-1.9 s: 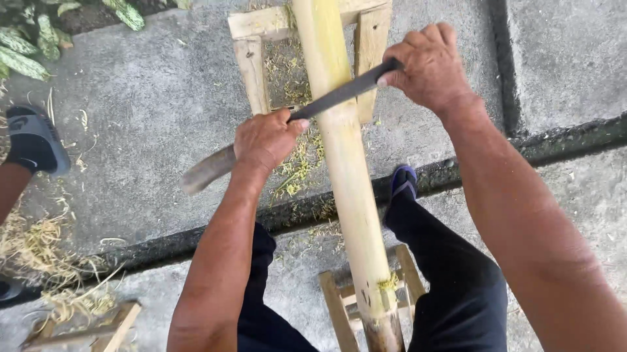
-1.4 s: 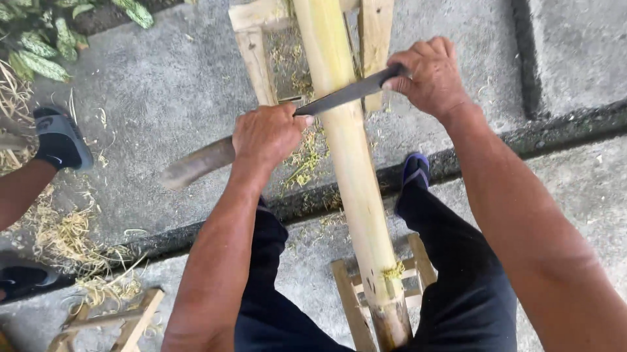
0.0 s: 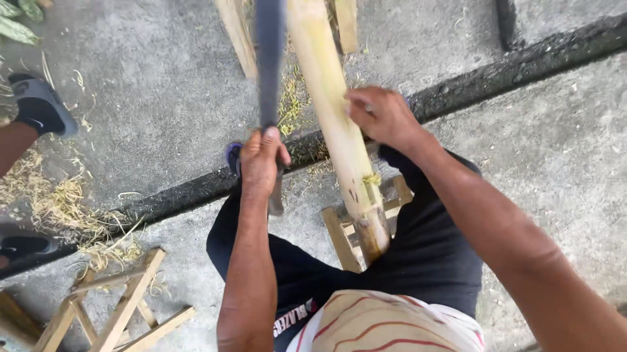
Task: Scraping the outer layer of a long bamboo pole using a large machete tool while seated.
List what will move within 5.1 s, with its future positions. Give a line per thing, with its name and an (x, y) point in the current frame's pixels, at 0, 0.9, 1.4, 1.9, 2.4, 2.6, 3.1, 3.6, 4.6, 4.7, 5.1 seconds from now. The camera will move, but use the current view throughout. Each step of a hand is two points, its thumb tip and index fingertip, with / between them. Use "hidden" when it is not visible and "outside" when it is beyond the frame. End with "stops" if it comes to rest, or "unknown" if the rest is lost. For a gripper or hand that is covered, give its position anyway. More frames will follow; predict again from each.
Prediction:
machete with wooden handle: (268, 108) (313, 132) (324, 168) (323, 164) (322, 173) (325, 196) (304, 149) (319, 194) (305, 174) (311, 211) (313, 197)
left hand: (274, 127)/(282, 141) (321, 135)/(306, 141) (330, 170)/(313, 178) (329, 169)/(313, 176) (328, 176)/(311, 187) (330, 195)/(316, 202) (310, 154)/(294, 163) (322, 192)/(306, 198) (310, 180)/(292, 189) (314, 203)/(298, 206) (317, 199)/(301, 203)
right hand: (350, 109)/(348, 99) (377, 103)/(391, 82) (385, 140)/(397, 120) (383, 141)/(395, 116) (379, 155)/(392, 133) (387, 172)/(395, 147) (366, 128)/(377, 102) (384, 173)/(393, 148) (371, 164)/(386, 142) (378, 181)/(391, 157) (389, 173)/(392, 156)

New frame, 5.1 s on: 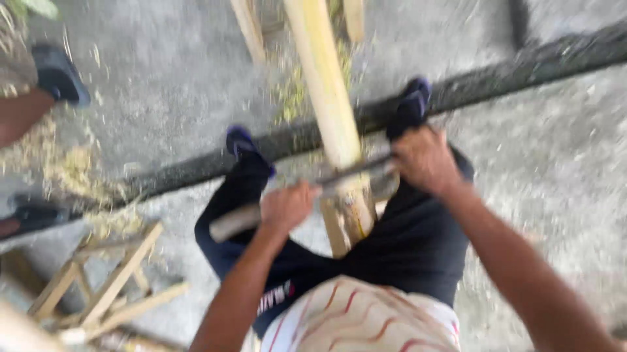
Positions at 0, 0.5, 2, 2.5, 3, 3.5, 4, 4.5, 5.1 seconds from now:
machete with wooden handle: (313, 186) (306, 164) (298, 168) (288, 164) (297, 201) (293, 165) (302, 196) (294, 172) (300, 164)
left hand: (317, 188)/(302, 190) (309, 173)/(293, 180) (294, 181)/(276, 187) (292, 176)/(274, 182) (299, 193)/(283, 196) (297, 178)/(281, 187) (305, 203)/(290, 204) (297, 182)/(280, 189) (298, 170)/(283, 176)
right hand: (392, 167)/(396, 149) (373, 148)/(382, 130) (357, 142)/(365, 125) (359, 145)/(364, 127) (366, 150)/(368, 131) (356, 144)/(365, 127) (374, 188)/(379, 174) (362, 154)/(370, 138) (363, 140)/(375, 126)

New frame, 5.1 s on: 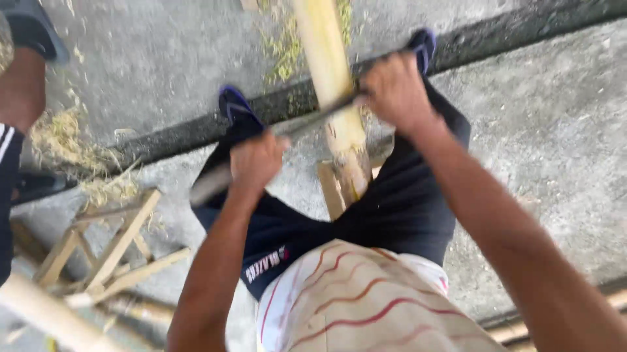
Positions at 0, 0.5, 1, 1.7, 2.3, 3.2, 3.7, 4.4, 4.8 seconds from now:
machete with wooden handle: (288, 137) (286, 154) (281, 183) (281, 152) (286, 154) (271, 191) (247, 156) (217, 169) (204, 168)
long bamboo pole: (316, 10) (316, 10) (316, 10) (316, 10) (316, 10) (316, 10) (316, 10) (316, 10) outside
left hand: (286, 143)/(270, 150) (286, 154)/(270, 159) (287, 186)/(275, 186) (287, 162)/(273, 166) (289, 158)/(275, 160) (260, 226)/(256, 202) (263, 173)/(258, 175) (249, 189)/(254, 190) (250, 194)/(247, 186)
right hand: (354, 109)/(367, 94) (356, 123)/(363, 104) (361, 165)/(368, 149) (355, 143)/(368, 127) (355, 154)/(367, 139) (349, 135)/(350, 115) (330, 119)/(338, 74) (309, 108)/(342, 60) (328, 146)/(347, 109)

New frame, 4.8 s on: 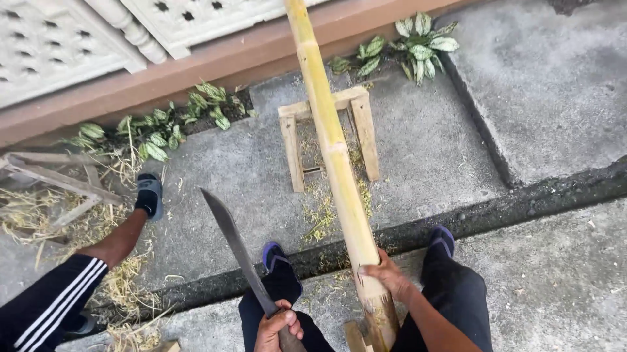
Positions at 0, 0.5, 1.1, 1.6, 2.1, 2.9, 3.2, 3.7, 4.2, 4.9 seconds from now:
machete with wooden handle: (257, 284) (263, 272) (262, 265) (272, 276) (276, 273) (253, 274) (249, 282) (246, 280) (244, 300) (274, 274)
long bamboo pole: (334, 149) (320, 150) (317, 139) (320, 146) (314, 146) (314, 134) stops
left hand: (289, 312)/(286, 306) (289, 301)/(290, 296) (290, 298)/(289, 293) (294, 296)/(295, 299) (283, 278)/(297, 288) (273, 293)/(282, 291) (274, 289)/(281, 279) (245, 282)/(265, 281) (237, 316)/(247, 327) (269, 287)/(263, 294)
right hand: (358, 273)/(372, 248) (339, 282)/(354, 255) (335, 263)/(364, 237) (339, 263)/(369, 233) (343, 294)/(376, 259) (412, 249)/(408, 234) (410, 248)/(408, 236) (399, 244)/(399, 235) (403, 247)/(404, 238) (367, 237)/(364, 219)

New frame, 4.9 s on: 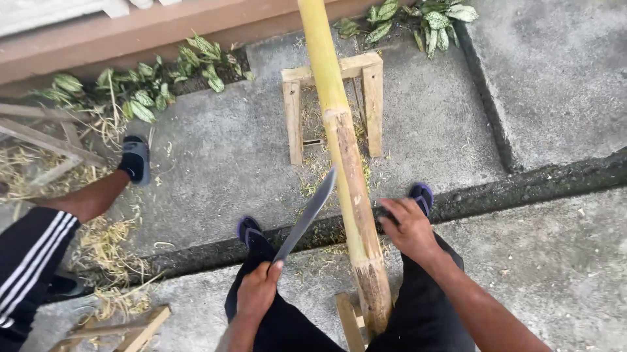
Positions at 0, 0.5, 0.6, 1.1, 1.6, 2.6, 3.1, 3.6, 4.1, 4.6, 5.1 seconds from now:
machete with wooden handle: (284, 252) (313, 154) (312, 142) (307, 128) (311, 138) (331, 240) (329, 230) (314, 130) (316, 130) (320, 180) (329, 242)
left hand: (279, 264)/(271, 272) (315, 154)/(303, 164) (313, 140)/(304, 152) (312, 125)/(298, 130) (313, 136)/(302, 145) (337, 242)/(323, 247) (334, 230)/(320, 238) (317, 131)/(305, 141) (321, 129)/(307, 139) (324, 180)/(307, 193) (336, 246)/(321, 251)
right hand: (382, 220)/(381, 200) (374, 137)/(382, 135) (373, 127)/(382, 121) (364, 119)/(377, 105) (361, 128)/(376, 117) (390, 228)/(401, 214) (386, 220)/(398, 206) (369, 127)/(385, 120) unknown

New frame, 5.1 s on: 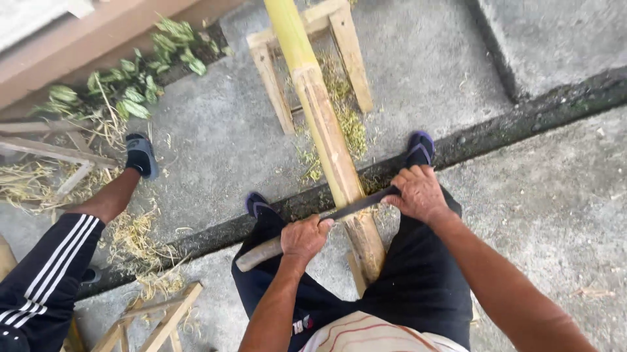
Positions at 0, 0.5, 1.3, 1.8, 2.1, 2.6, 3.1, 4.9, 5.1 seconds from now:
machete with wooden handle: (323, 219) (321, 206) (296, 108) (296, 109) (302, 130) (322, 206) (329, 208) (293, 106) (301, 122)
left hand: (330, 222)/(317, 228) (325, 206)/(312, 218) (297, 107)/(288, 117) (299, 108)/(289, 116) (305, 131)/(295, 143) (327, 205)/(314, 213) (333, 216)/(318, 223) (297, 105)/(290, 117) (304, 120)/(295, 135)
right hand: (383, 201)/(396, 186) (376, 188)/(390, 169) (353, 86)/(370, 69) (352, 88)/(367, 71) (356, 113)/(374, 93) (377, 192)/(393, 173) (390, 208)/(404, 189) unknown

